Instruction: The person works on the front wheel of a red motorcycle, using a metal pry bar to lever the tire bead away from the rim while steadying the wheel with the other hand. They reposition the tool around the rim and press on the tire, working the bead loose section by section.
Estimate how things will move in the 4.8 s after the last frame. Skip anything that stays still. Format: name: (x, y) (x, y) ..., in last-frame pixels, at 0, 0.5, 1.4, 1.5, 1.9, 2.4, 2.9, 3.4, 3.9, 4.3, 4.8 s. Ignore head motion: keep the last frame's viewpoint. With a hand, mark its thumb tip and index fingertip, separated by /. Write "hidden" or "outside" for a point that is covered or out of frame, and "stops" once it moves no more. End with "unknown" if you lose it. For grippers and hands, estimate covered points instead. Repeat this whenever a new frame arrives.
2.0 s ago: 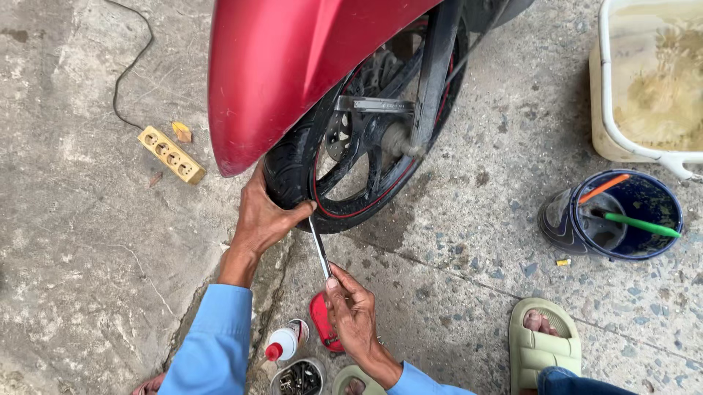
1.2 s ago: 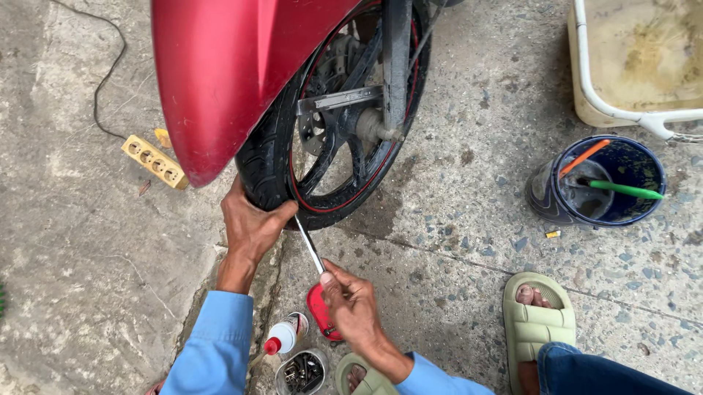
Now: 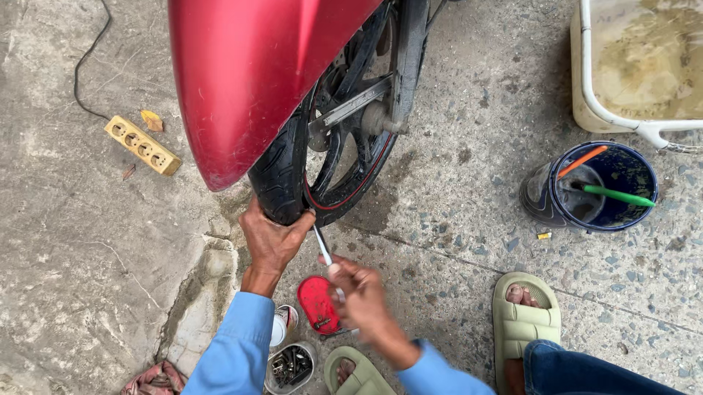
metal pry bar: (333, 272) (330, 256) (339, 287) (343, 289) (332, 282) (355, 274) (328, 263) (344, 286) (354, 283) (343, 295) (349, 271)
flat metal tire lever: (351, 106) (351, 106) (351, 106) (351, 106) (351, 106) (351, 106) (351, 106) (351, 106) (351, 106) (351, 106) (370, 98)
left hand: (311, 211)/(290, 194) (306, 208)/(281, 176) (318, 213)/(290, 186) (320, 217)/(290, 187) (314, 212)/(286, 182) (317, 216)/(284, 180) (316, 212)/(289, 184) (317, 212)/(287, 180) (332, 216)/(285, 179) (385, 165)/(387, 124) (333, 108)/(326, 93)
right hand: (334, 269)/(323, 260) (329, 260)/(329, 243) (333, 259)/(317, 256) (336, 258)/(321, 257) (324, 255)/(312, 252) (342, 249)/(329, 250) (321, 248)/(318, 231) (330, 243)/(315, 249) (349, 300)/(346, 264) (340, 305)/(340, 277) (360, 298)/(362, 289)

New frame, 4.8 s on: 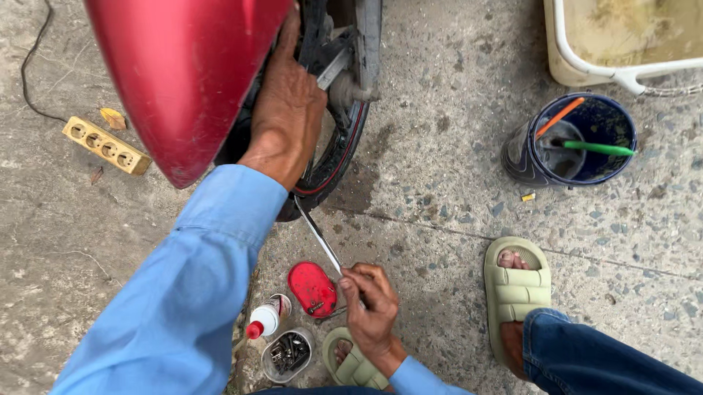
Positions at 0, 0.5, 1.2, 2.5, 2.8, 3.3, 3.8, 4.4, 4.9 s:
metal pry bar: (331, 255) (358, 249) (319, 243) (604, 17) (614, 41) (405, 180) (314, 251) (288, 261) (293, 264)
flat metal tire lever: (331, 71) (331, 76) (315, 94) (277, 99) stops
black motorcycle front wheel with red rim stripe: (308, 99) (309, 103) (299, 82) (286, 85) (286, 85) (289, 83) (287, 92) (285, 102) (288, 98)
left hand: (291, 86)/(283, 70) (281, 86)/(272, 106) (273, 136)/(264, 120) (353, 388)/(362, 325) (308, 219)/(261, 187) (286, 204)/(245, 172) (288, 202)/(239, 163) (280, 195)/(263, 180) (279, 191)/(255, 175)
right hand: (344, 281)/(345, 271) (397, 249)/(390, 261) (331, 236)/(348, 239) (604, 16)/(612, 23) (632, 29)/(641, 23) (414, 178)/(409, 175) (323, 266)/(320, 251) (286, 275)/(292, 255) (296, 264)/(294, 247)

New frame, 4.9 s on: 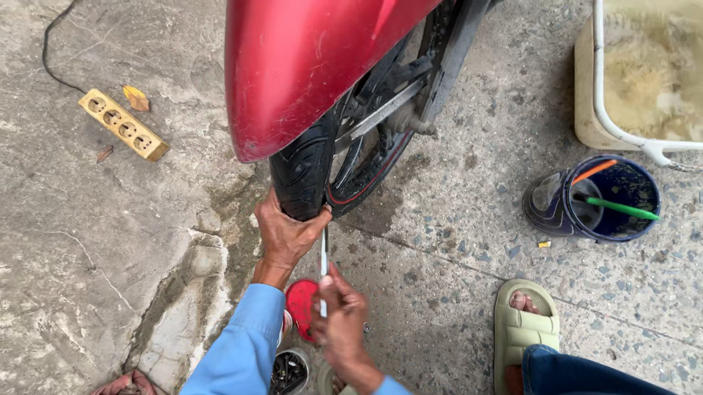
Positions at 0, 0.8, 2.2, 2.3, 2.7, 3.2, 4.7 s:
metal pry bar: (324, 279) (354, 277) (398, 273) (420, 260) (448, 214) (444, 204) (373, 184)
flat metal tire lever: (381, 113) (381, 113) (398, 101) (395, 106) (399, 105) (407, 102) (388, 98)
black motorcycle front wheel with red rim stripe: (365, 115) (361, 117) (372, 114) (371, 114) (376, 112) (386, 101) (371, 94)
left hand: (328, 204)/(305, 184) (334, 209)/(307, 179) (359, 131)/(342, 133) (359, 136)/(346, 137) (367, 149)/(352, 154) (365, 149)/(351, 148) (332, 122)/(324, 124)
right hand: (326, 279)/(321, 260) (354, 270)/(341, 259) (438, 272)/(421, 287) (468, 248)/(443, 268) (520, 155)/(484, 181) (511, 143)/(476, 160) (357, 175)/(379, 170)

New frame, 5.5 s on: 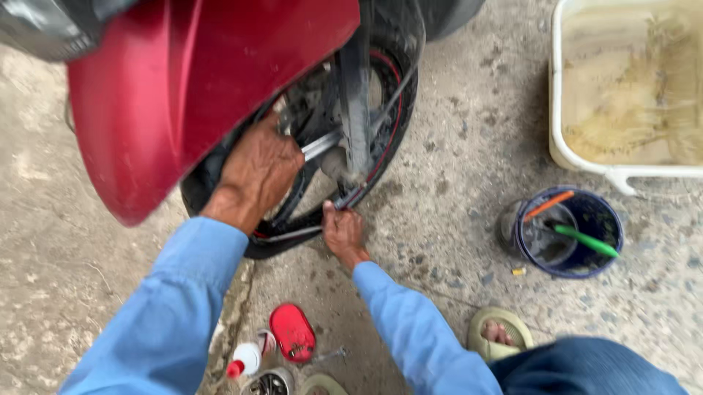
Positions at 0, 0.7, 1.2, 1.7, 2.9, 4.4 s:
metal pry bar: (313, 229) (307, 226) (319, 222) (299, 225) (305, 235) (268, 233)
flat metal tire lever: (316, 147) (310, 150) (298, 140) stops
left hand: (285, 161)/(276, 171) (272, 157)/(267, 162) (290, 183)/(298, 157) (248, 207)/(206, 191) (262, 209)/(198, 182) (251, 176)/(200, 160)
right hand: (328, 188)/(332, 204) (282, 235)/(308, 224) (295, 237)/(324, 224) (288, 233)/(314, 231) (300, 238)/(318, 239) (265, 229)/(276, 249)

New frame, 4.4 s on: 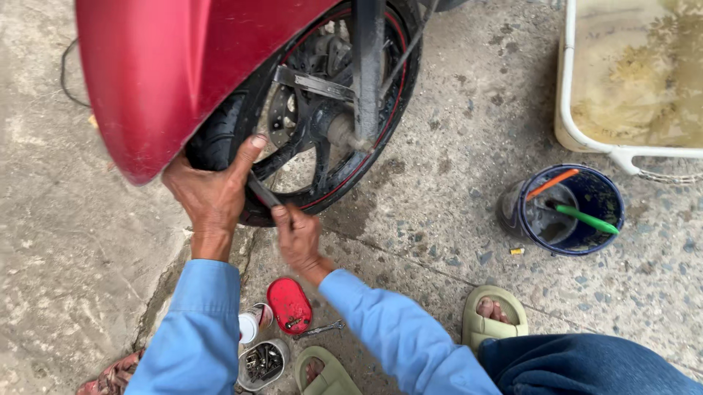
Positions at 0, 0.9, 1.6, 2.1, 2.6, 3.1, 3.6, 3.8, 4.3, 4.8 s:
metal pry bar: (271, 202) (278, 223) (289, 265) (273, 268) (266, 272) (277, 275) (299, 261) (287, 268) (311, 270) (300, 254)
left hand: (258, 138)/(206, 121) (264, 150)/(213, 136) (268, 206)/(228, 160) (262, 202)/(234, 159) (268, 209)/(255, 189) (272, 207)/(258, 190) (280, 207)/(269, 192) (280, 212)/(271, 197) (284, 214)/(271, 195) (280, 213)/(260, 185)
right hand: (269, 198)/(279, 219) (274, 214)/(260, 242) (290, 269)/(283, 257) (272, 278)/(261, 271) (263, 273)/(255, 263) (279, 265)/(269, 259) (297, 258)/(289, 253) (281, 258)/(276, 247) (306, 257)/(297, 249) (292, 249)/(292, 230)

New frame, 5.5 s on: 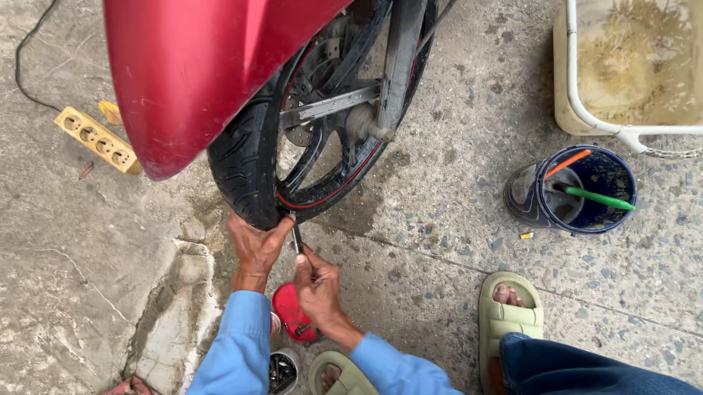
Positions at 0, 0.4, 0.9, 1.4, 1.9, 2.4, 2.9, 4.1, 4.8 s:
metal pry bar: (303, 263) (342, 262) (337, 239) (322, 253) (316, 277) (326, 260) (322, 262) (322, 281) (349, 264)
left hand: (292, 216)/(275, 198) (301, 220)/(282, 201) (304, 220)/(289, 202) (302, 219)/(281, 199) (299, 217)/(282, 198) (300, 215)/(279, 194) (294, 210)/(261, 181) (301, 214)/(272, 197) (313, 223)/(284, 206)
right hand: (298, 255)/(291, 242) (327, 253)/(315, 255) (334, 247)/(322, 237) (314, 250)/(311, 232) (307, 253)/(299, 251) (322, 248)/(319, 230) (311, 250)/(300, 241) (308, 245)/(299, 246) (330, 243)/(317, 243)

